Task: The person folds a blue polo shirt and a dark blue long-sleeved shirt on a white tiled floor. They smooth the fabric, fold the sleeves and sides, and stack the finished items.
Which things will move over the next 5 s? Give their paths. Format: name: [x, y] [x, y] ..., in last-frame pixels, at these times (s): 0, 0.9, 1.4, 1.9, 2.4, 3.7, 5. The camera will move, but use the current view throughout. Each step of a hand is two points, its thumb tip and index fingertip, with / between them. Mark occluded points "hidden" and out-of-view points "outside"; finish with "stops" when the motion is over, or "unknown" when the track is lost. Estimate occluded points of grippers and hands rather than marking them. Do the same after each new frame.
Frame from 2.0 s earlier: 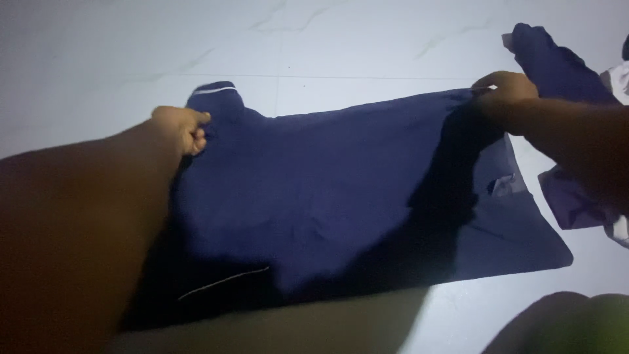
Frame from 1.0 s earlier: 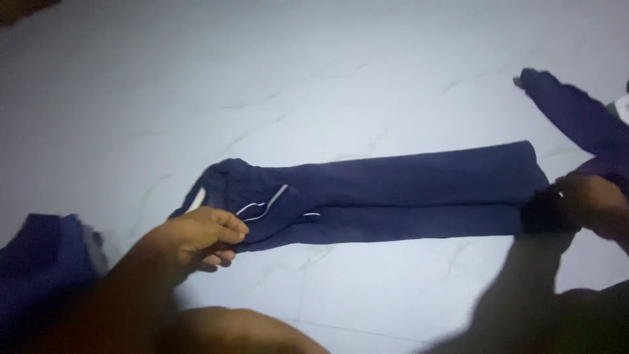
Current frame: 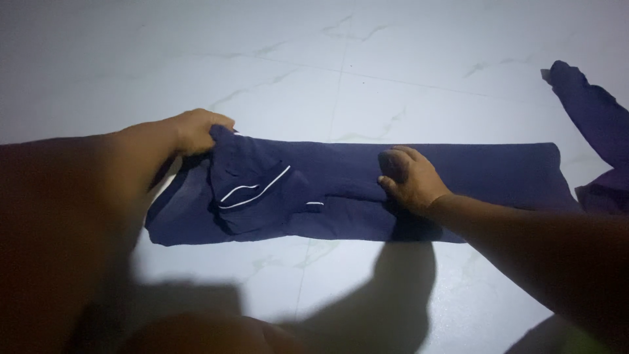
navy polo shirt with white trim: [354, 192] [340, 186] [345, 180] [373, 172] [345, 169] [377, 209] [350, 186]
left hand: [224, 146]/[233, 133] [187, 141]/[193, 122] [229, 158]/[225, 170] [228, 134]/[218, 144] [265, 164]/[242, 143] [256, 224]/[263, 209] [191, 164]/[175, 132]
right hand: [380, 180]/[387, 153] [344, 164]/[348, 134] [309, 193]/[310, 182] [334, 200]/[307, 185] [327, 193]/[304, 184] [322, 209]/[314, 198] [303, 184]/[307, 146]

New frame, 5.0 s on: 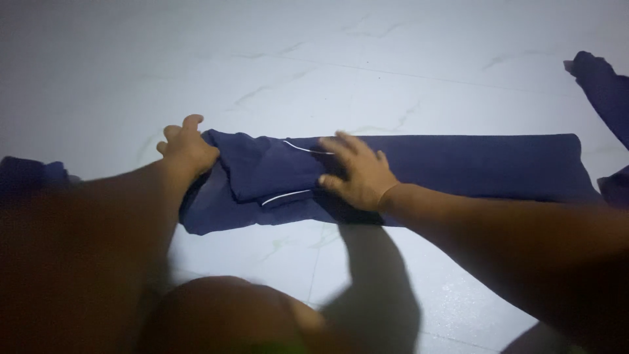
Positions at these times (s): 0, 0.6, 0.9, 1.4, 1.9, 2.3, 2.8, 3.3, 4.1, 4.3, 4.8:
navy polo shirt with white trim: [383, 181] [428, 192] [428, 192] [385, 205] [376, 195] [386, 193] [391, 219] [346, 185] [356, 189] [353, 186] [379, 181]
left hand: [214, 155]/[200, 123] [341, 200]/[347, 160] [290, 194]/[304, 160] [351, 219]/[381, 194] [348, 227]/[370, 195] [399, 253]/[431, 217] [438, 230]/[423, 212] [364, 186]/[359, 198] [368, 203]/[359, 189] [385, 163]/[379, 148] [390, 140]/[376, 128]
right hand: [325, 178]/[330, 140] [415, 185]/[428, 155] [444, 217]/[454, 188] [546, 224]/[559, 224] [532, 214]/[541, 223] [556, 208]/[549, 231] [539, 164]/[551, 148] [381, 201]/[388, 182] [462, 194]/[472, 203] [465, 192]/[472, 207] [457, 188]/[461, 199]

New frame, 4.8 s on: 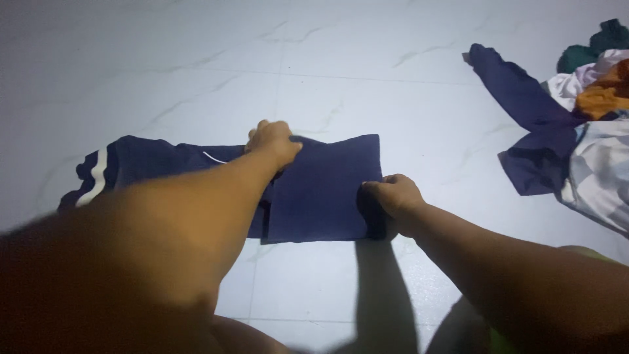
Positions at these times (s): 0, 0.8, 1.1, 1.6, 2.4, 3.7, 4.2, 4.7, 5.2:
navy polo shirt with white trim: [275, 192] [274, 200] [242, 198] [263, 208] [274, 222] [268, 196] [264, 203] [298, 176] [328, 212]
left hand: [300, 144]/[287, 133] [291, 151]/[277, 130] [318, 207]/[312, 178] [325, 205]/[304, 187] [252, 201]/[238, 199] [263, 186]/[254, 159] [254, 195]/[236, 164] [261, 132]/[291, 170] [265, 188]/[307, 217]
right hand: [366, 183]/[376, 192] [368, 184]/[383, 202] [373, 188]/[389, 203] [405, 168]/[412, 183] [313, 225]/[328, 196] [288, 197]/[300, 161] [325, 181]/[358, 185] [312, 147]/[326, 137] [308, 297]/[298, 242]

